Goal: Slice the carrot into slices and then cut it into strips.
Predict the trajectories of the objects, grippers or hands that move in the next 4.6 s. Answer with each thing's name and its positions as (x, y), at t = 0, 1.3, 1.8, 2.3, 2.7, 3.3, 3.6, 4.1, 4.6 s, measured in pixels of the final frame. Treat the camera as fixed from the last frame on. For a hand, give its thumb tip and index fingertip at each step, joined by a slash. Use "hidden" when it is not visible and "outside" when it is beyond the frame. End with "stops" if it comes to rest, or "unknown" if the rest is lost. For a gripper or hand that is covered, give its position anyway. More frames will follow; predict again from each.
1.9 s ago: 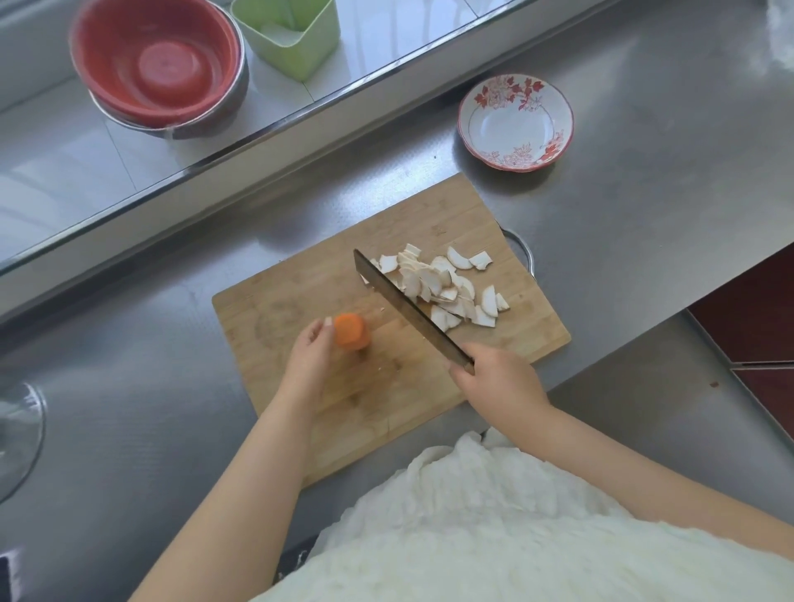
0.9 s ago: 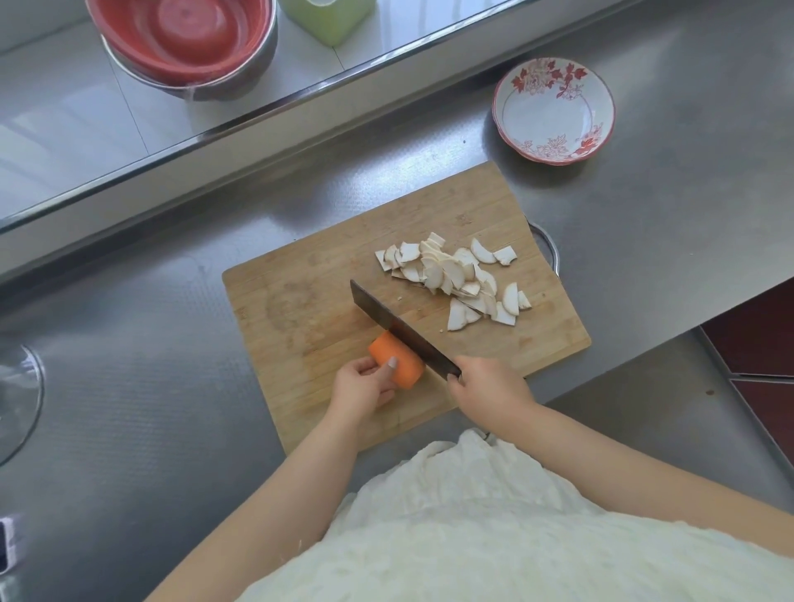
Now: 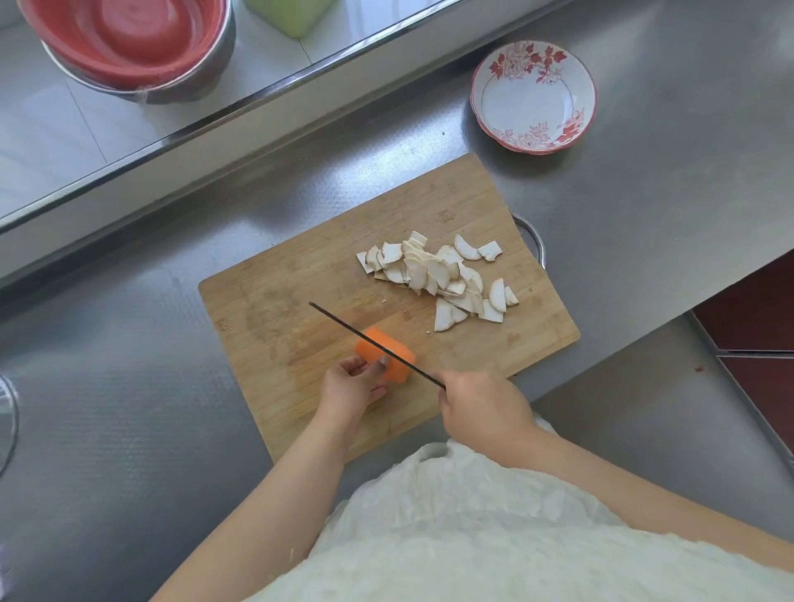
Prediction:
cleaver with dark blade: (378, 346) (379, 340) (375, 337) (374, 331) (371, 329) (367, 326) (375, 320) (375, 331) (380, 347)
right hand: (447, 383)/(430, 374) (456, 382)/(445, 382) (457, 380)/(444, 380) (457, 376)/(444, 380) (455, 375)/(441, 376) (436, 371)/(424, 354) (435, 364)/(425, 362) (451, 374)/(439, 376) (462, 391)/(449, 391)

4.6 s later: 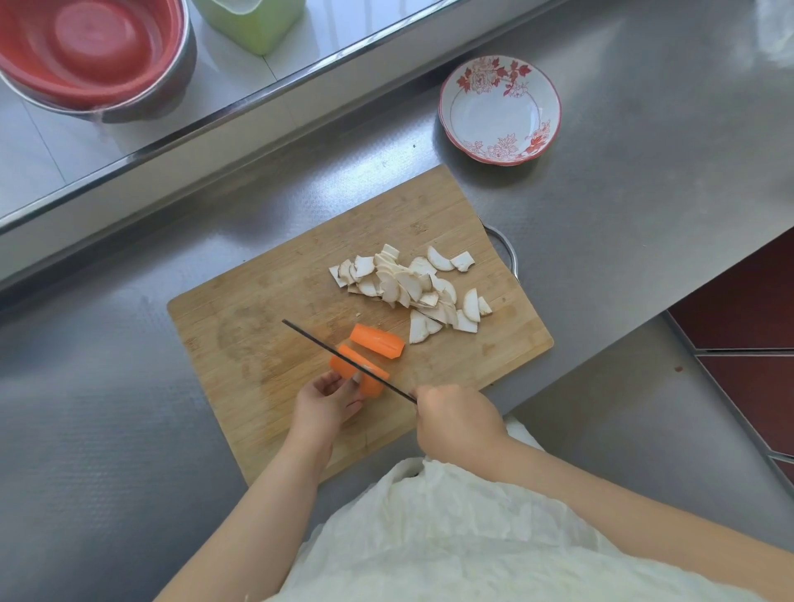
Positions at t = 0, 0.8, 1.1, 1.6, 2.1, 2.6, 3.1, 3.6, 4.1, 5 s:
cleaver with dark blade: (351, 362) (346, 359) (338, 353) (336, 347) (344, 342) (346, 341) (341, 362) (343, 360) (340, 361) (335, 355)
right hand: (435, 405)/(423, 404) (428, 412)/(417, 414) (420, 402)/(411, 400) (411, 393)/(403, 392) (409, 391)/(402, 390) (408, 386)/(403, 389) (427, 409)/(415, 409) (423, 411)/(412, 413) (422, 417)/(410, 417) (411, 408)/(401, 407)

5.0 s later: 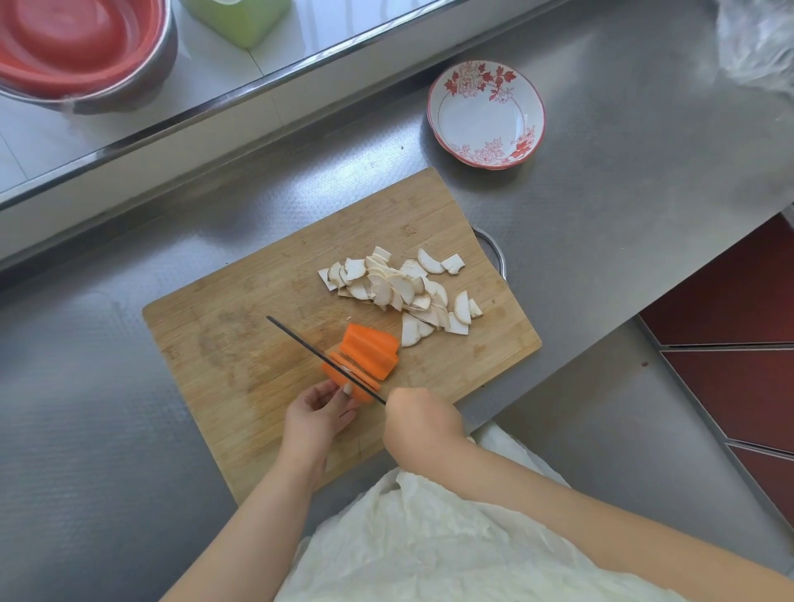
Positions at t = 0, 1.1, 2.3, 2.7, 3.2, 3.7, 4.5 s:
cleaver with dark blade: (329, 361) (355, 340) (348, 360) (332, 362) (329, 363) (331, 362) (324, 354)
right hand: (408, 413)/(398, 413) (395, 389)/(398, 380) (397, 404)/(390, 376) (395, 413)/(379, 396) (395, 416)/(383, 407) (395, 418)/(384, 407) (390, 416)/(383, 414)

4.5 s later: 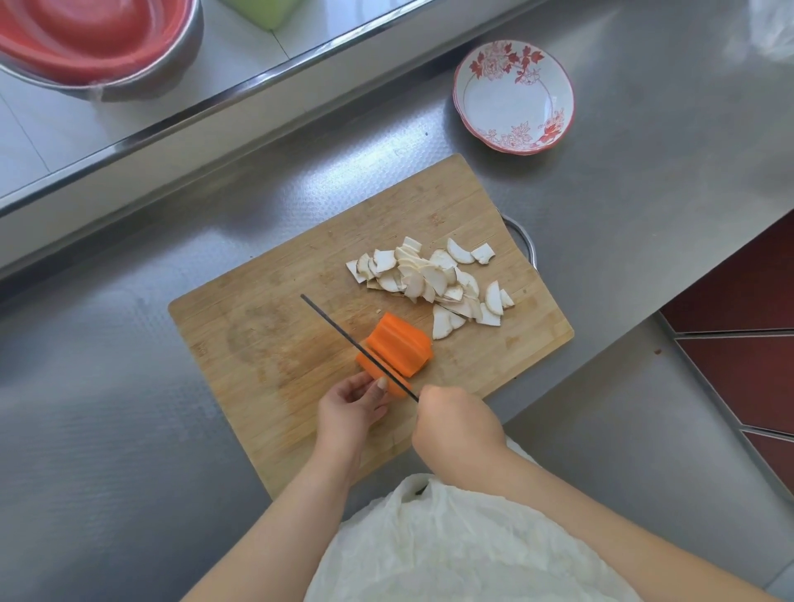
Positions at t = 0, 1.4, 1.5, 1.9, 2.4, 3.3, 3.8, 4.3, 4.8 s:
cleaver with dark blade: (361, 349) (370, 343) (378, 339) (382, 333) (385, 337) (369, 338) (370, 354) (367, 357) (364, 357)
left hand: (384, 381)/(376, 375) (386, 378)/(380, 390) (386, 378)/(384, 391) (391, 380)/(379, 377) (407, 395)/(369, 340) (382, 385)/(378, 367) (372, 380)/(367, 371) (373, 376)/(365, 368) (371, 382)/(375, 373)
right hand: (433, 410)/(424, 408) (417, 394)/(420, 397) (417, 388)/(422, 392) (405, 376)/(426, 394) (421, 391)/(422, 374) (416, 394)/(403, 371) (409, 399)/(400, 385) (411, 403)/(401, 386) (408, 407)/(396, 380)

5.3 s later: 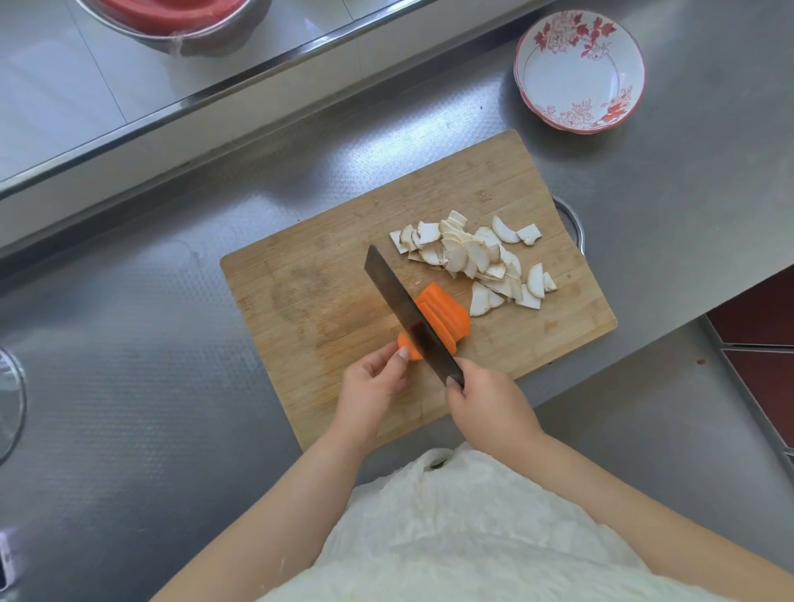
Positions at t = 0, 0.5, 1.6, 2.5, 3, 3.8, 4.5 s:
cleaver with dark blade: (413, 318) (408, 325) (396, 318) (395, 316) (396, 316) (390, 315) (388, 314)
right hand: (451, 372)/(445, 366) (456, 385)/(438, 361) (452, 396)/(440, 377) (442, 382)/(443, 385) (440, 377)/(441, 382) (436, 376)/(434, 368) (430, 371)/(430, 364)

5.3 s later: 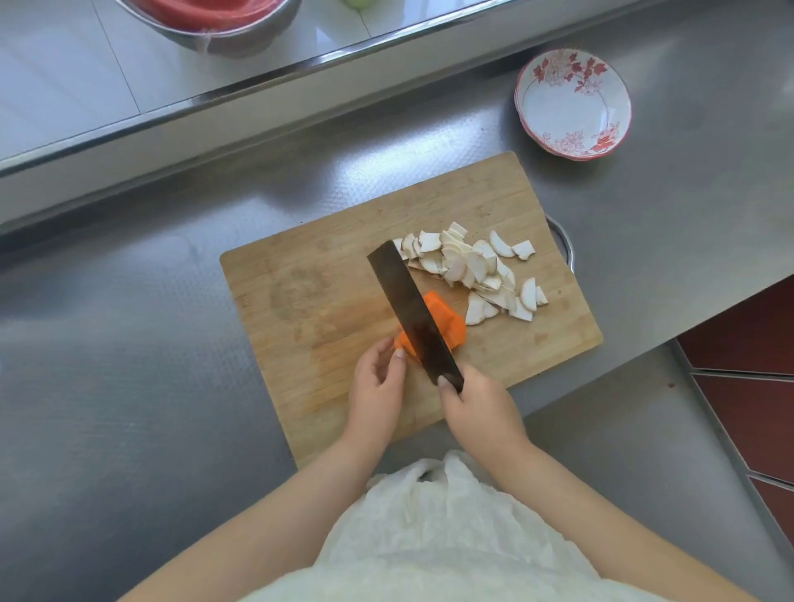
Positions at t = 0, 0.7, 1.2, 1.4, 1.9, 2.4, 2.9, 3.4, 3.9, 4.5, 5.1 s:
cleaver with dark blade: (416, 317) (498, 311) (488, 312) (458, 325) (437, 347) (426, 340) (410, 350) (406, 347) (399, 350) (383, 366) (382, 361)
orange carrot chunk: (407, 344) (433, 316) (406, 314) (361, 335) (366, 366) (363, 367) (389, 376) (392, 374) (383, 369) stops
left hand: (401, 347)/(399, 336) (438, 330)/(414, 298) (412, 325)/(390, 298) (366, 346)/(350, 320) (360, 380)/(353, 352) (357, 379)/(354, 351) (376, 380)/(385, 357) (391, 384)/(382, 372) (391, 376)/(385, 376) (388, 374)/(388, 373) (383, 377)/(388, 372)
right hand: (446, 373)/(442, 380) (509, 376)/(505, 388) (502, 374)/(501, 388) (482, 383)/(481, 395) (467, 396)/(469, 408) (458, 391)/(466, 410) (448, 397)/(460, 411) (450, 391)/(459, 402) (456, 391)/(455, 398) (463, 396)/(448, 395) (470, 388)/(459, 393)

